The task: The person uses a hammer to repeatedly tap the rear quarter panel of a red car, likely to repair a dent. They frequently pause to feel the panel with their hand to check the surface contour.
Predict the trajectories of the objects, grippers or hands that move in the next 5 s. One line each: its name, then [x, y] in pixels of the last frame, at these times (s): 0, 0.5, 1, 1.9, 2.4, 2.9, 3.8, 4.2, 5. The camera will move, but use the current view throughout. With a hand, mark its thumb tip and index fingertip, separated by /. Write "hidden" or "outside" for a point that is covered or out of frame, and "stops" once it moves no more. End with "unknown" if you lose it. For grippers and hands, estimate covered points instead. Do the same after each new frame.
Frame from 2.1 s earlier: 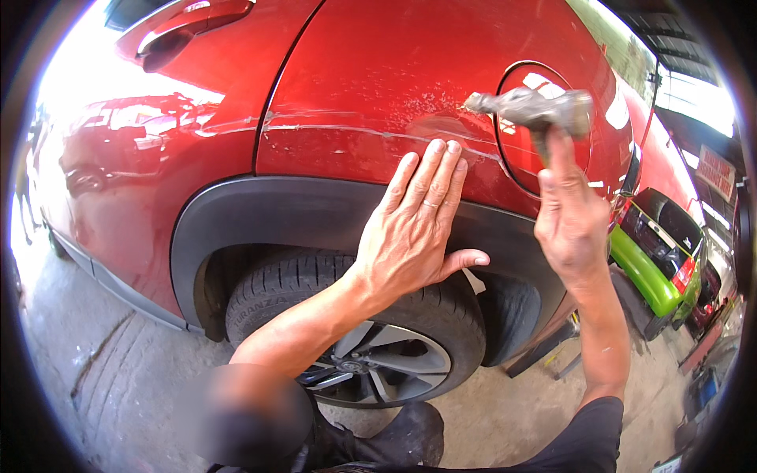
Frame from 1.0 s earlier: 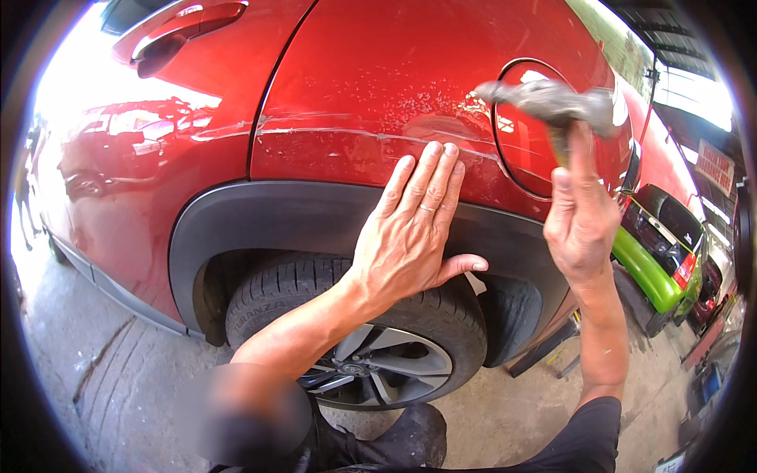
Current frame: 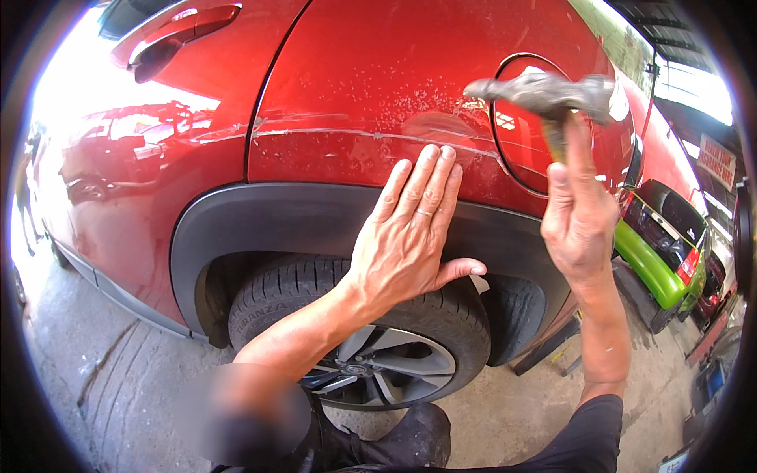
metal hammer with yellow and black handle: [551, 115] [520, 128] [525, 123] [571, 105] [536, 109] [526, 106] [566, 113] [493, 125] [562, 132]
right hand: [548, 170]/[555, 121] [543, 181]/[548, 137] [551, 172]/[559, 127] [549, 158]/[562, 105] [534, 163]/[538, 112] [535, 164]/[546, 109] [533, 161]/[541, 104] [531, 175]/[528, 124] [558, 176]/[575, 135]

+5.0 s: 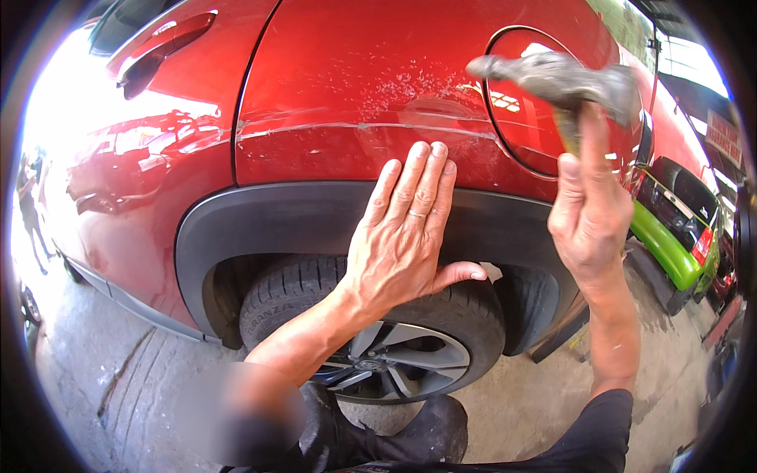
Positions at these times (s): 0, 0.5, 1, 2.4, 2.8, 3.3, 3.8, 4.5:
metal hammer with yellow and black handle: [564, 106] [541, 116] [539, 117] [574, 107] [512, 106] [516, 100] [569, 79] [483, 89]
right hand: [564, 156]/[578, 108] [547, 169]/[551, 123] [546, 164]/[549, 118] [547, 156]/[559, 106] [544, 154]/[553, 102] [541, 150]/[543, 95] [558, 140]/[572, 76] [527, 142]/[511, 87]

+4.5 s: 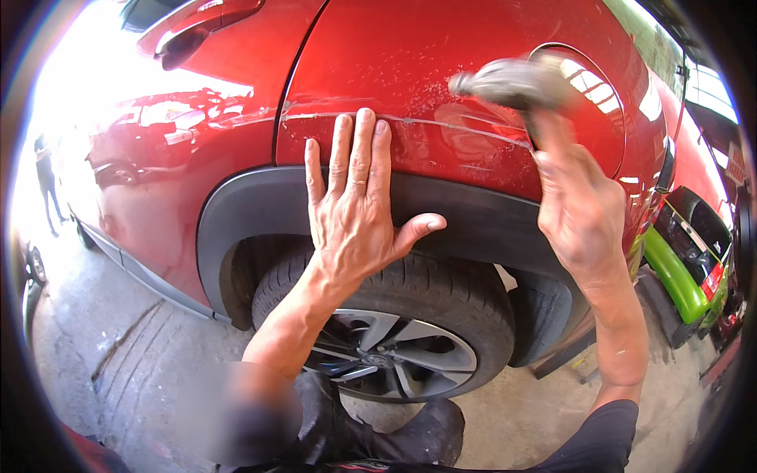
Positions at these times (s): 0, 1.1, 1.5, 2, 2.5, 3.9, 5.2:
metal hammer with yellow and black handle: [523, 101] [549, 108] [594, 96] [547, 91] [529, 81] [561, 87] [593, 87]
right hand: [559, 154]/[550, 101] [566, 165]/[568, 112] [568, 144]/[575, 89] [548, 155]/[536, 104] [541, 158]/[526, 106] [545, 147]/[531, 93] [566, 146]/[573, 90]

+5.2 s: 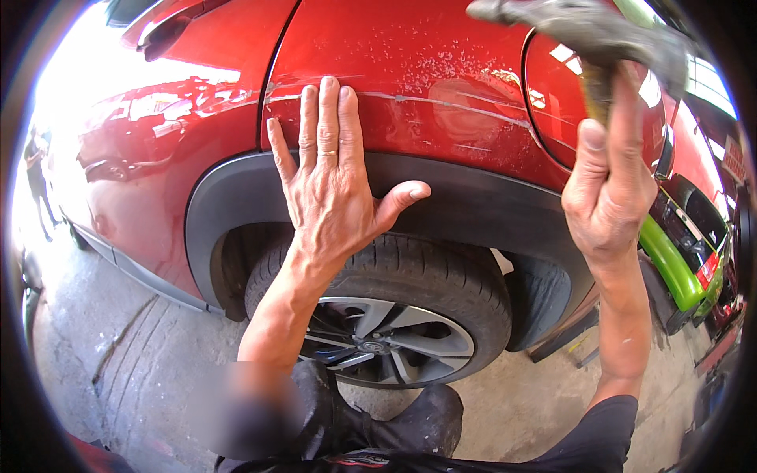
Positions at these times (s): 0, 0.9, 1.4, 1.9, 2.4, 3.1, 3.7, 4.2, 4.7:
metal hammer with yellow and black handle: [596, 65] [571, 71] [584, 71] [579, 69] [578, 81] [608, 89] [508, 309] [442, 358] [462, 346]
right hand: [568, 125]/[576, 67] [573, 133]/[577, 81] [575, 137]/[590, 79] [574, 142]/[600, 82] [584, 152]/[595, 102] [606, 147]/[630, 98] [514, 331]/[510, 287] [443, 380]/[440, 342] [464, 370]/[459, 331]

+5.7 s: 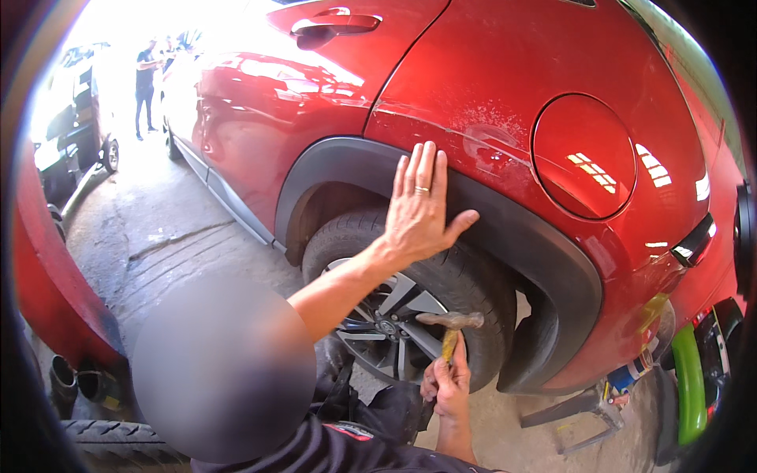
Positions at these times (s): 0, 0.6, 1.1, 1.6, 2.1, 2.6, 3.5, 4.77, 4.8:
metal hammer with yellow and black handle: [450, 343] [467, 350] [449, 338] [504, 315] [538, 292] [563, 291] [572, 307] [644, 235] [644, 202]
left hand: [473, 214]/[438, 153] [522, 98]/[489, 36] [494, 189]/[464, 99] [522, 102]/[478, 36] [549, 127]/[506, 55] [531, 168]/[497, 85] [536, 70]/[498, 18] [510, 236]/[489, 145] [511, 238]/[490, 148]
right hand: [439, 360]/[455, 330] [455, 362]/[475, 338] [437, 351]/[457, 326] [493, 326]/[517, 302] [525, 302]/[549, 277] [545, 310]/[578, 280] [559, 319]/[580, 296] [620, 247]/[651, 218] [627, 227]/[658, 196]

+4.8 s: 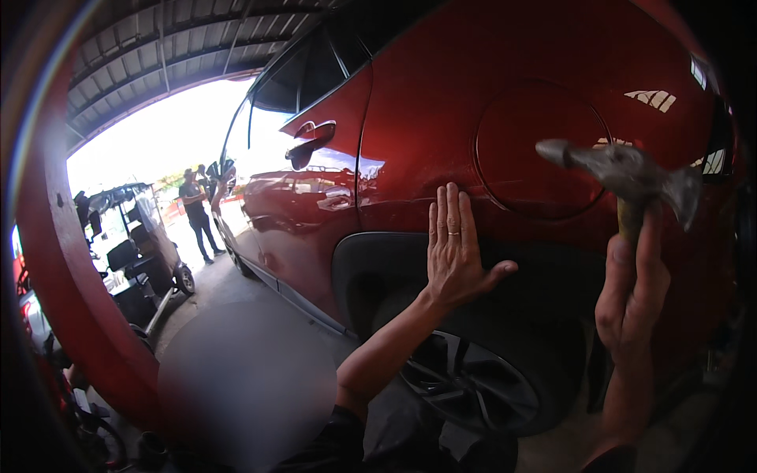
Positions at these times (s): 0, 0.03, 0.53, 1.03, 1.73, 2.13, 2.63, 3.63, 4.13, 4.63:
metal hammer with yellow and black handle: [629, 201] [602, 166] [453, 111] [451, 124] [455, 102] [427, 122] [414, 129] [457, 109] [443, 106] hidden
left hand: [519, 268]/[461, 194] [521, 269]/[464, 196] [503, 251]/[452, 185] [501, 257]/[455, 187] unknown
right hand: [610, 231]/[623, 177] [603, 206]/[607, 149] [518, 145]/[460, 116] [512, 148]/[462, 122] [486, 133]/[443, 106] [480, 151]/[434, 112] [465, 141]/[424, 118] [508, 148]/[465, 116] [496, 144]/[452, 111] [482, 92]/[439, 31]

